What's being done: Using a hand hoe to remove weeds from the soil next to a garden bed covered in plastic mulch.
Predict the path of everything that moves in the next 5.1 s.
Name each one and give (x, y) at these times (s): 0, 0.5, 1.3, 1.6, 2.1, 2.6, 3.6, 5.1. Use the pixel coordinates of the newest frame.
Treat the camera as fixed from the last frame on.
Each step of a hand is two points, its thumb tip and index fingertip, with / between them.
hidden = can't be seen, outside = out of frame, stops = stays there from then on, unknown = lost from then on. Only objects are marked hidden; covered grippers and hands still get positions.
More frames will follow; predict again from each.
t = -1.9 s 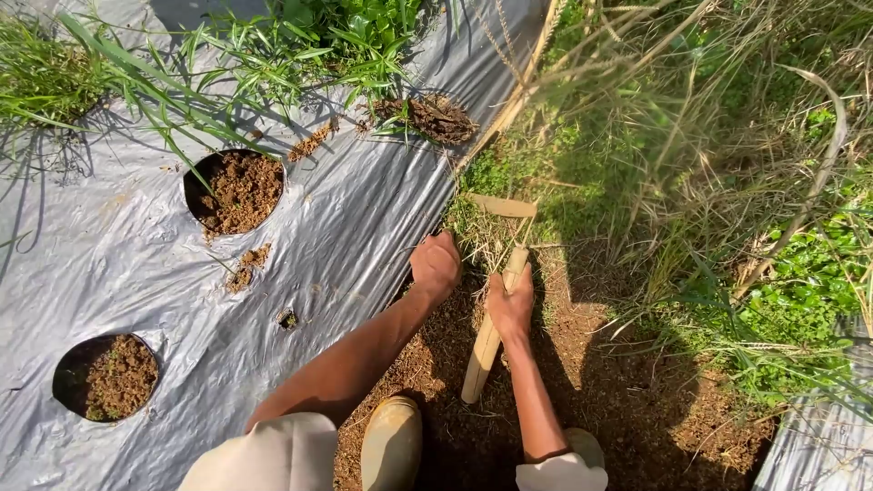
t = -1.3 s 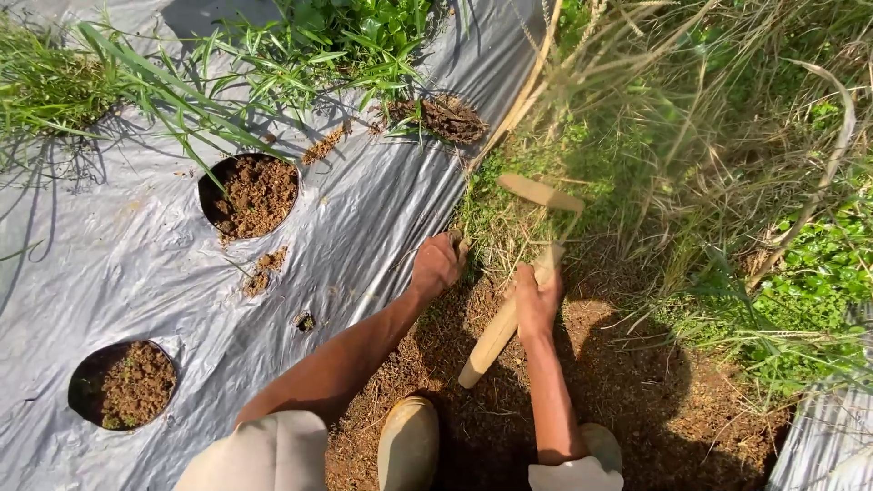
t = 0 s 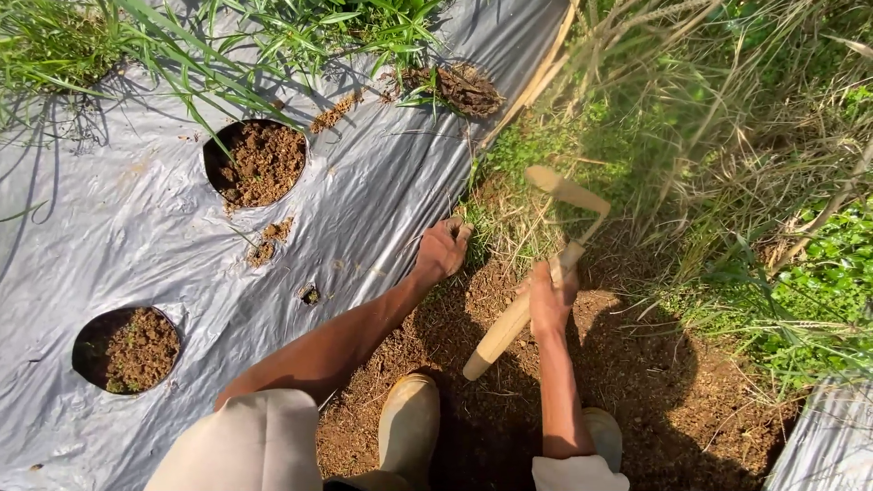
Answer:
hand hoe with wooden handle: (542, 286) (564, 304) (525, 292) (534, 296) (550, 290) (557, 296) (556, 286) (567, 297)
clump of green weeds and dry grass: (491, 229) (483, 239) (492, 238) (495, 241) (497, 244) (495, 272) (525, 250) (520, 264)
left hand: (469, 237)/(467, 229) (488, 268)/(478, 259) (481, 240)/(472, 235) (480, 232)/(472, 226) (477, 258)/(472, 243) (501, 288)/(494, 278) (498, 241)/(515, 225) (492, 239)/(496, 228)
right hand: (536, 262)/(543, 257) (559, 281)/(555, 278) (517, 270)/(532, 264) (528, 278)/(537, 269) (544, 268)/(558, 251) (549, 278)/(549, 263) (571, 255)/(580, 268) (589, 268)/(577, 279)

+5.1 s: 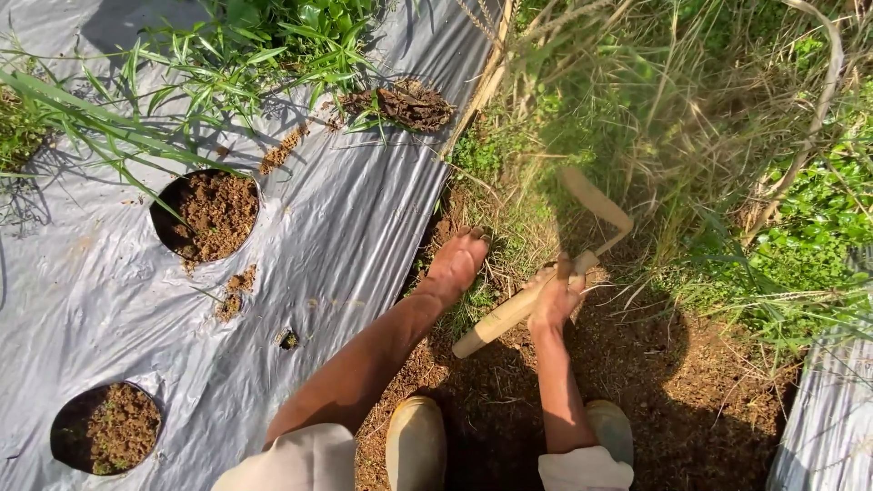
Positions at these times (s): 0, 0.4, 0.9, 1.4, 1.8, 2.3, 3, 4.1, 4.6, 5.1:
hand hoe with wooden handle: (548, 286) (560, 279) (536, 300) (532, 310) (558, 310) (499, 330) (506, 308) (487, 332) (475, 349) (496, 369)
clump of green weeds and dry grass: (499, 259) (498, 261) (500, 257) (492, 272) (489, 261) (505, 276) (486, 246) (479, 277) (472, 280) (472, 292)
left hand: (468, 239)/(470, 227) (472, 253)/(472, 251) (465, 255)/(473, 247) (431, 284)/(461, 242) (463, 269)/(472, 241) (451, 237)/(481, 222) (469, 245)/(502, 218) (487, 298)/(502, 266) (426, 312)/(443, 265) (440, 291)/(433, 276)
right hand: (564, 253)/(555, 266) (568, 250)/(560, 259) (514, 267)/(536, 268) (526, 274)/(540, 278) (562, 274)/(561, 284) (513, 302)/(527, 318) (514, 271)/(526, 289) (507, 305)/(513, 316) (477, 313)/(481, 322) (493, 340)/(492, 348)

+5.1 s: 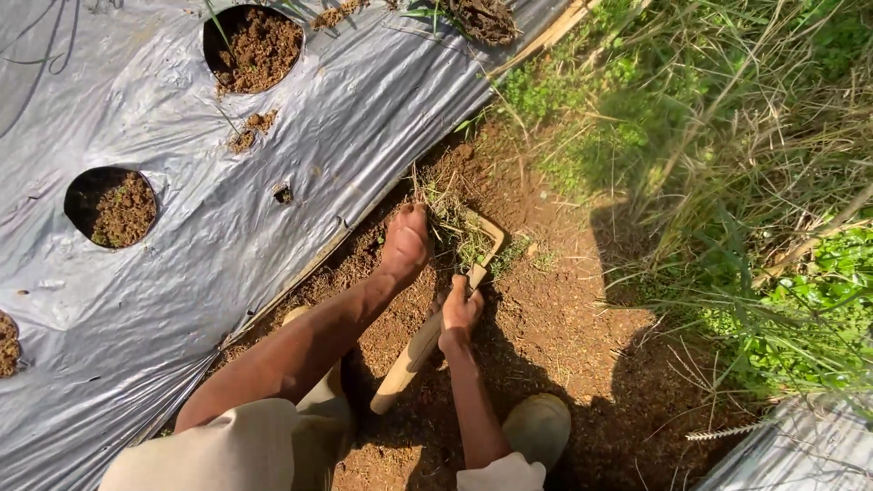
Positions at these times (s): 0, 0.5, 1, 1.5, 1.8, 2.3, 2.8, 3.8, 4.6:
hand hoe with wooden handle: (450, 307) (486, 294) (554, 302) (541, 302) (480, 308) (546, 293) (506, 315) (472, 302) (464, 314)
clump of green weeds and dry grass: (457, 229) (459, 234) (449, 247) (389, 222) stops
left hand: (429, 217)/(426, 198) (444, 250)/(423, 202) (486, 255)/(488, 217) (408, 199)/(436, 181) (447, 250)/(480, 222) (518, 248)/(537, 223) (525, 227)/(550, 230) (477, 207)/(497, 194) (477, 244)/(482, 248)
right hand: (457, 278)/(455, 289) (495, 270)/(499, 275) (572, 282)/(571, 289) (554, 280)/(553, 291) (500, 288)/(511, 302) (568, 283)/(570, 302) (540, 293)/(533, 309) (506, 290)/(492, 291) (491, 308)/(485, 313)

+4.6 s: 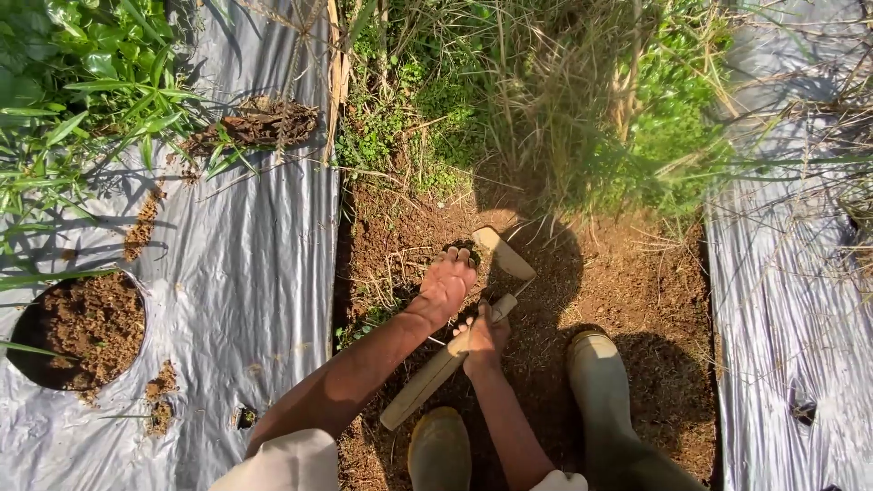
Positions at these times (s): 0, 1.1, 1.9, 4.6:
hand hoe with wooden handle: (472, 333) (441, 345) (469, 296) (494, 282)
clump of green weeds and dry grass: (371, 325) (371, 325) (388, 330) (402, 313)
left hand: (435, 276)/(442, 275) (424, 264)/(420, 264) (415, 343)/(388, 283) (415, 331)/(423, 329)
right hand: (485, 308)/(485, 316) (474, 308)/(491, 318) (462, 264)/(483, 263) (520, 286)/(527, 277)

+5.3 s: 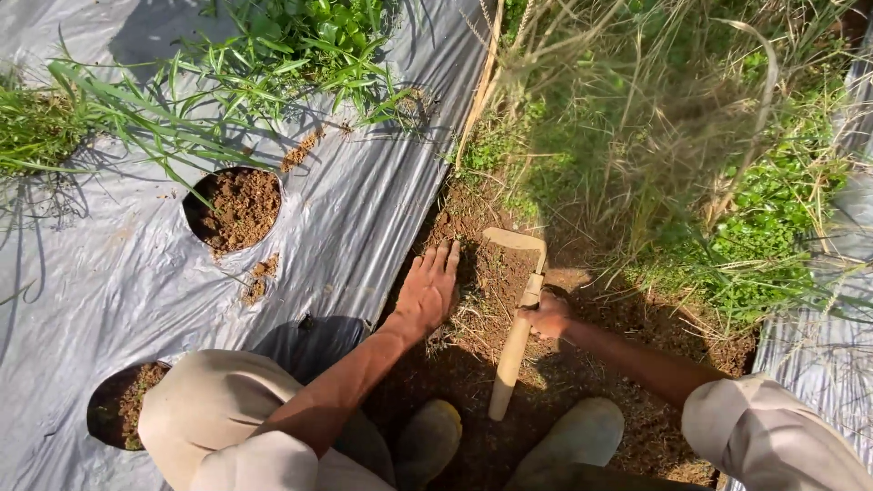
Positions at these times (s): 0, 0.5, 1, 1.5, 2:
hand hoe with wooden handle: (524, 316) (522, 318) (525, 322) (590, 334) (611, 367)
left hand: (440, 283)/(462, 248) (457, 318)/(482, 276) (429, 277)/(444, 260) (515, 347)/(495, 326) (528, 315)/(520, 318)
right hand: (518, 310)/(532, 304) (515, 311)/(538, 301) (514, 312)/(542, 297) (570, 311)/(575, 317) (608, 327)/(610, 344)

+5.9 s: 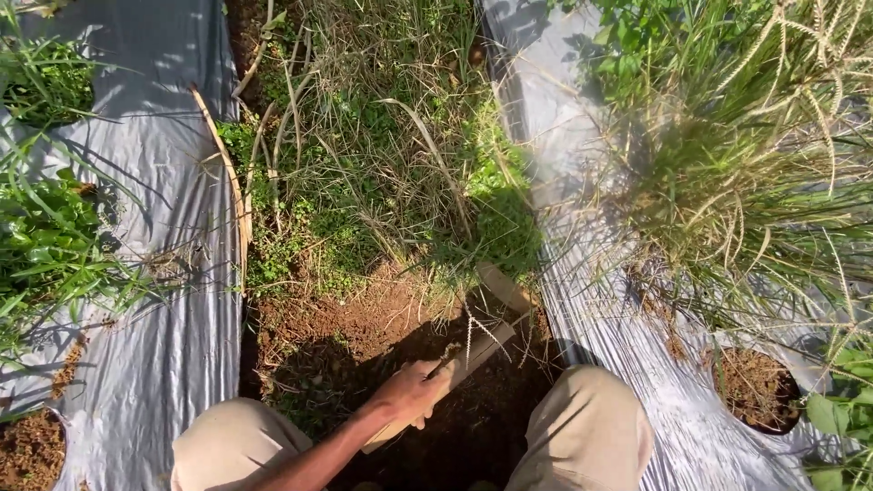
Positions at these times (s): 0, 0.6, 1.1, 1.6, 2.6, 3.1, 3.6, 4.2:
hand hoe with wooden handle: (461, 361) (542, 317) (577, 335) (597, 411) (574, 378) (513, 307) (501, 317) (508, 312)
left hand: (453, 368)/(443, 358) (509, 333)/(497, 323) (393, 415)/(403, 394) (459, 391)/(446, 389) (521, 241)/(541, 241) (517, 267)/(514, 270) (481, 257)/(491, 250) (510, 263)/(501, 254)

